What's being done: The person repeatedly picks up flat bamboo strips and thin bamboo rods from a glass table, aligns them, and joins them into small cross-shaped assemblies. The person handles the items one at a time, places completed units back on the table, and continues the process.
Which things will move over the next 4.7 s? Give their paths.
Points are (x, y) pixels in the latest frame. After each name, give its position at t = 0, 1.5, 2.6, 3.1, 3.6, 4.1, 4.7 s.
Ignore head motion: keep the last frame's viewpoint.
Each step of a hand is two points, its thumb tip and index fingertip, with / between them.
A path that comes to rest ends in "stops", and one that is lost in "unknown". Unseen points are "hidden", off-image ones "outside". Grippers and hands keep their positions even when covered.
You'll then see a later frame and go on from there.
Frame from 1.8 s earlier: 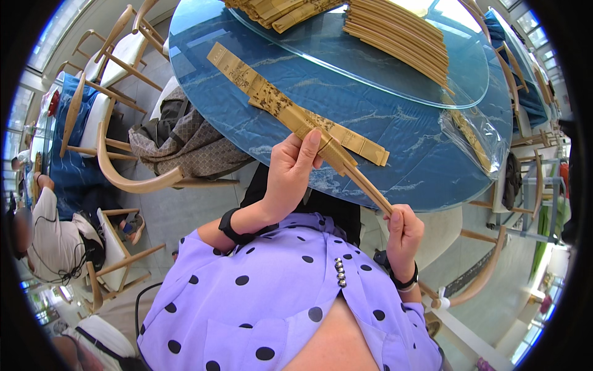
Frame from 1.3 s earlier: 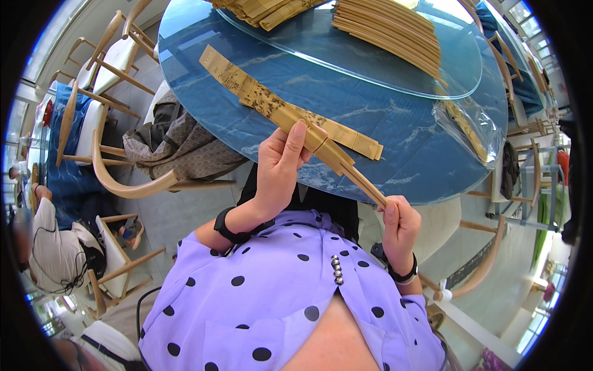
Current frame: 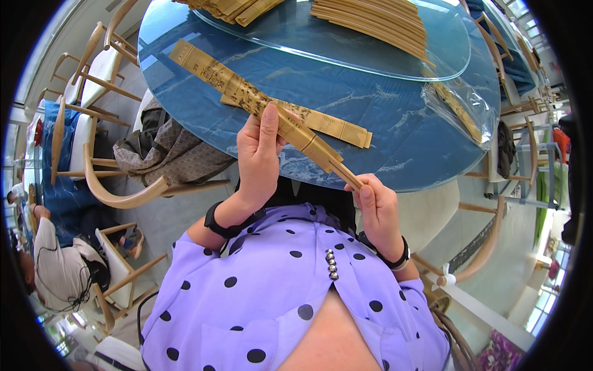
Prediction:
gold paper chopstick sleeve: (257, 102) (257, 100) (267, 108) (264, 103) (269, 109) (271, 109) (284, 106)
pair of wooden chopsticks: (283, 122) (274, 115) (277, 116) (269, 112) (275, 116) hidden hidden
left hand: (267, 106)/(295, 118) (271, 102)/(293, 118) (277, 113)/(299, 126) (266, 97)/(288, 115) (274, 104)/(293, 124) (277, 107)/(294, 130) (288, 110)/(300, 136)
right hand: (357, 185)/(354, 193) (339, 194)/(348, 185) (339, 193)/(339, 195) (330, 195)/(336, 180) (323, 204)/(331, 190) (315, 209)/(319, 196) (318, 208)/(311, 196)

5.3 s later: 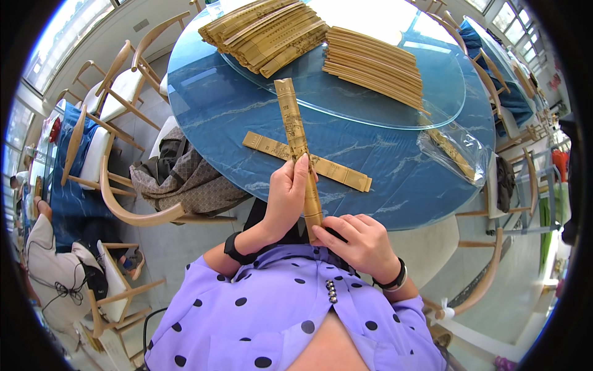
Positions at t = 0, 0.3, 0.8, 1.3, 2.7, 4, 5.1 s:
gold paper chopstick sleeve: (300, 156) (303, 158) (301, 157) (311, 150) hidden hidden hidden
pair of wooden chopsticks: hidden hidden hidden hidden (370, 85) (340, 191) (389, 195)
left hand: (303, 156)/(312, 179) (306, 157)/(314, 181) (305, 157)/(313, 180) (317, 168)/(321, 182) (269, 116)/(271, 95) (246, 150)/(280, 125) (331, 188)/(342, 163)
right hand: (323, 241)/(318, 229) (320, 242)/(315, 232) (322, 240)/(316, 230) (319, 233)/(319, 220) (384, 98)/(386, 91) (342, 195)/(356, 198) (382, 195)/(386, 201)

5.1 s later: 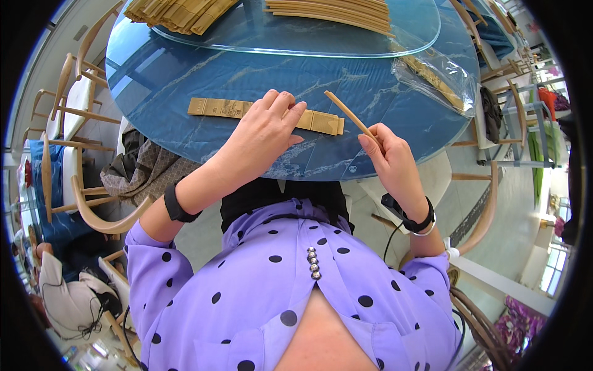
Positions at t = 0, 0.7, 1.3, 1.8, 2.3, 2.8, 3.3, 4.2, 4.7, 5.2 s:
gold paper chopstick sleeve: (266, 113) (270, 110) (258, 123) (257, 114) (239, 100) (237, 102) (240, 102) (243, 83) (241, 110) (246, 108)
pair of wooden chopsticks: (369, 135) (362, 109) (347, 120) (350, 116) (377, 111) (397, 119) (379, 118) (373, 116) (341, 164) (333, 165)
left hand: (298, 138)/(304, 107) (303, 129)/(315, 100) (316, 154)/(313, 123) (317, 147)/(311, 124) (290, 120)/(282, 96) (290, 120)/(279, 95) (294, 116)/(284, 93) (300, 81)/(294, 68) (265, 134)/(277, 148) (266, 121)/(289, 124)
right hand: (360, 137)/(367, 143) (341, 120)/(337, 119) (322, 139)/(318, 134) (321, 136)/(318, 130) (364, 119)/(376, 111) (374, 122)/(377, 95) (358, 127)/(358, 101) (358, 122)/(355, 95) (326, 167)/(330, 139) (324, 169)/(324, 145)

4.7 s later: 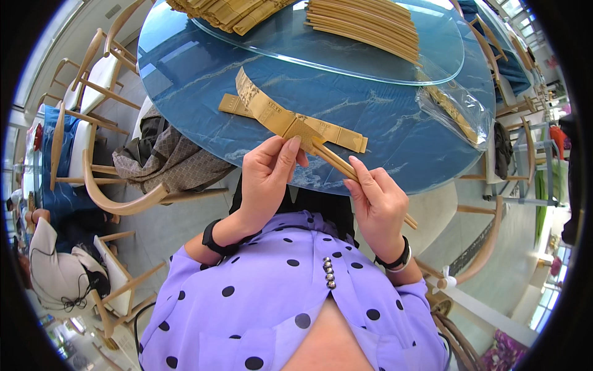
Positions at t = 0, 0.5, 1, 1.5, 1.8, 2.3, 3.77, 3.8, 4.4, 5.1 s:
gold paper chopstick sleeve: (273, 115) (279, 114) (284, 119) (216, 98) (220, 104) (228, 105) (245, 113) (245, 112) (247, 111) (265, 119)
pair of wooden chopsticks: (361, 180) (354, 180) (351, 176) (326, 153) (327, 147) (328, 149) (311, 141) (310, 140) (308, 139) (296, 133)
left hand: (296, 141)/(304, 157) (299, 129)/(319, 136) (310, 137)/(328, 142) (239, 102)/(266, 108) (234, 107)/(257, 105) (260, 112)/(284, 115) (270, 120)/(292, 125) (269, 121)/(291, 126) (265, 120)/(287, 123) (278, 125)/(295, 134)
right hand: (347, 181)/(354, 156) (344, 183)/(348, 160) (338, 180)/(345, 155) (393, 186)/(393, 173) (401, 178)/(398, 161) (403, 182)/(395, 175) (400, 181)/(393, 173) (400, 180)/(393, 172) (397, 180)/(389, 172) (392, 177)/(385, 169)

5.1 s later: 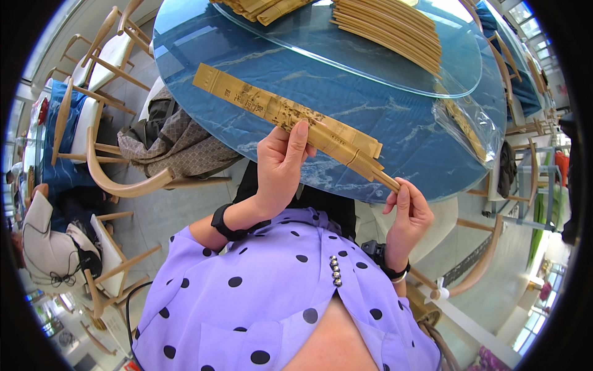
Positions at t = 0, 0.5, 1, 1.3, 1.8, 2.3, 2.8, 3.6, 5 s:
gold paper chopstick sleeve: (285, 113) (294, 118) (298, 120) (295, 116) (298, 118) (293, 116) (283, 118) (296, 128) (286, 0)
pair of wooden chopsticks: (313, 131) (307, 126) (306, 125) (304, 120) (306, 123) (300, 120) (287, 124) hidden hidden
left hand: (299, 122)/(314, 133) (292, 119)/(315, 126) (292, 120)/(316, 121) (292, 118)/(316, 119) (289, 115)/(310, 123) (271, 99)/(296, 106) (264, 93)/(284, 105) (286, 95)/(294, 117) (280, 31)/(273, 32)
right hand: (404, 186)/(397, 177) (400, 185)/(394, 176) (400, 185)/(394, 177) (397, 187)/(391, 178) (400, 189)/(395, 178) (384, 196)/(383, 180) (343, 217)/(352, 205) (326, 214)/(335, 204) (349, 170)/(358, 163)

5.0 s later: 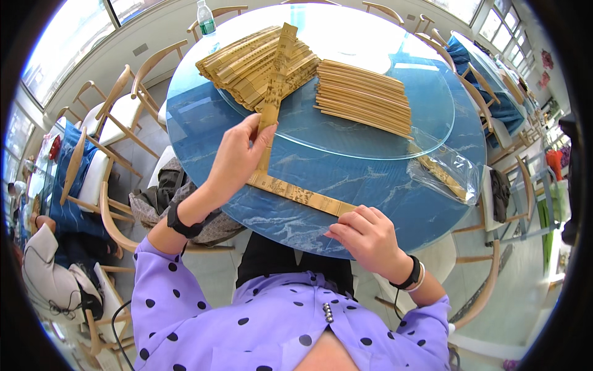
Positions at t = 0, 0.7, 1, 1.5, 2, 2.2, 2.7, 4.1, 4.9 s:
gold paper chopstick sleeve: (273, 97) (228, 59) (224, 61) hidden hidden hidden hidden hidden hidden
gold paper chopstick sleeve: (298, 195) (298, 195) (298, 195) (298, 195) (298, 195) (298, 195) (298, 195) (306, 198) (301, 210)
pair of wooden chopsticks: hidden (365, 121) (362, 121) (356, 128) (347, 142) (341, 220) (377, 225) (382, 223) (373, 226)
left hand: (270, 126)/(265, 125) (240, 57)/(242, 46) (233, 54)/(233, 43) (254, 133)/(252, 114) (280, 198)/(271, 170) (258, 190)/(279, 171) (310, 213)/(313, 195) (329, 218)/(339, 201) (340, 249)/(343, 230)
right hand: (332, 235)/(338, 229) (368, 154)/(373, 149) (371, 133)/(373, 123) (368, 134)/(373, 129) (364, 153)/(365, 151) (335, 223)/(351, 218) (360, 233)/(373, 230) (369, 231)/(369, 225) (350, 238)/(349, 239)

